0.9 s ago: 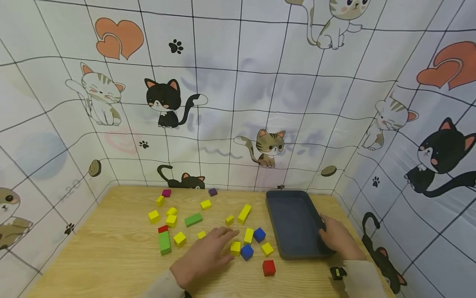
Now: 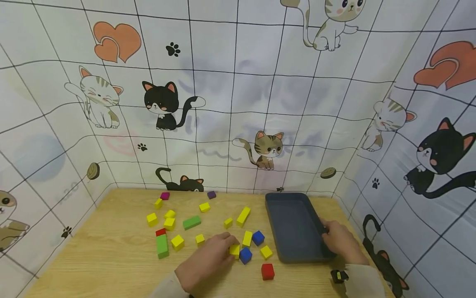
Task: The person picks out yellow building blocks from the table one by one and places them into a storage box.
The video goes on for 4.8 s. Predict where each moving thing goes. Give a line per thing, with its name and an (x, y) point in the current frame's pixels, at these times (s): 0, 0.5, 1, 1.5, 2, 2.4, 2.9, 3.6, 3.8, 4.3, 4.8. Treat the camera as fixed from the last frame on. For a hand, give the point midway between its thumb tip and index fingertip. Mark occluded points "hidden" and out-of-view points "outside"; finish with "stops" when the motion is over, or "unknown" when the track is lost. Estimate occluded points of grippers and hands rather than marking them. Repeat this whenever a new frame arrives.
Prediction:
yellow cube block: (235, 251) (251, 239) (280, 234) (298, 238) (314, 243) (313, 248) (310, 247) stops
left hand: (240, 252) (255, 239) (285, 236) (302, 238) (316, 244) (316, 249) (313, 249) (304, 237) (296, 233) (278, 224) (258, 214)

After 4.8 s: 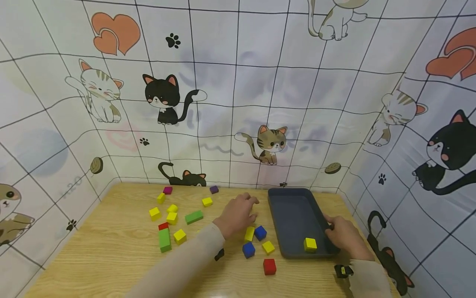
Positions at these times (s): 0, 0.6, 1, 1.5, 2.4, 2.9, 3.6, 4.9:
long yellow block: (246, 210) (247, 210) (248, 210) (251, 209) (259, 200) (275, 201) (300, 219) (304, 230)
left hand: (261, 210) (252, 211) (252, 213) (254, 212) (262, 203) (277, 205) (301, 222) (304, 230)

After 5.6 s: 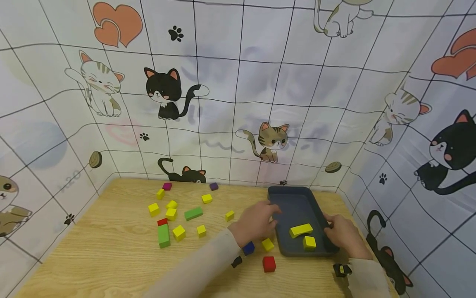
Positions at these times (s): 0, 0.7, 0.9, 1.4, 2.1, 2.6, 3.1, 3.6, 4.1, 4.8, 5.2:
small yellow block: (230, 215) hidden hidden hidden (224, 211) (224, 211) (224, 211) (229, 210) (248, 214) (288, 232) (298, 241)
left hand: (282, 220) (252, 216) (244, 216) (235, 214) (228, 213) (228, 213) (228, 213) (235, 213) (255, 217) (293, 235) (303, 243)

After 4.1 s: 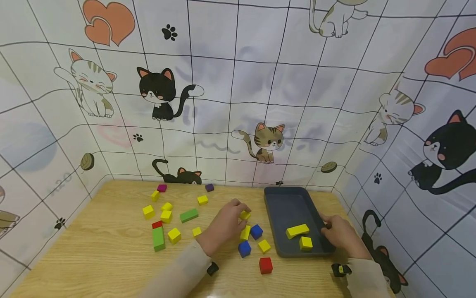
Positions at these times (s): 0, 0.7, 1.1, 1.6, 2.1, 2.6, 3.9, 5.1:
small yellow block: (245, 215) (284, 233) (295, 241) (300, 244) (297, 246) stops
left hand: (251, 218) (289, 235) (300, 243) (306, 248) (305, 246) (292, 239) (272, 249) (274, 250)

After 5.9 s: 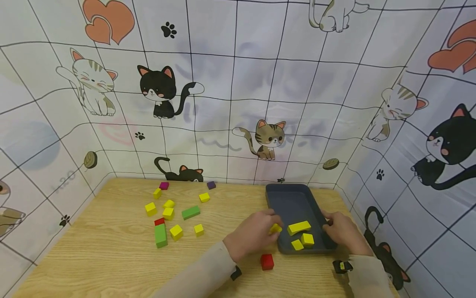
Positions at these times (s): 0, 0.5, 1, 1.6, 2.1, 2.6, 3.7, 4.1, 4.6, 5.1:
small yellow block: (275, 229) (291, 235) (290, 239) (287, 240) stops
yellow rectangular block: (246, 226) (246, 226) (246, 226) (246, 226) (246, 226) (246, 226) (246, 226) (245, 224) (246, 218) (256, 213)
left hand: (284, 232) (296, 238) (295, 242) (295, 242) (285, 234) (255, 226) (253, 229) (252, 227) (253, 221) (264, 215)

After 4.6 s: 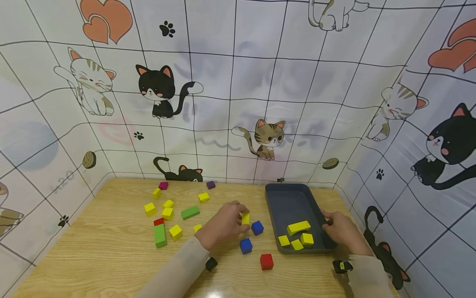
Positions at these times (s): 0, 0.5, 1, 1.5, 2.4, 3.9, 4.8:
yellow rectangular block: (245, 219) (255, 213) (274, 212) (282, 219) (281, 225) stops
left hand: (252, 221) (263, 215) (281, 215) (289, 221) (286, 227) (248, 218) (188, 224)

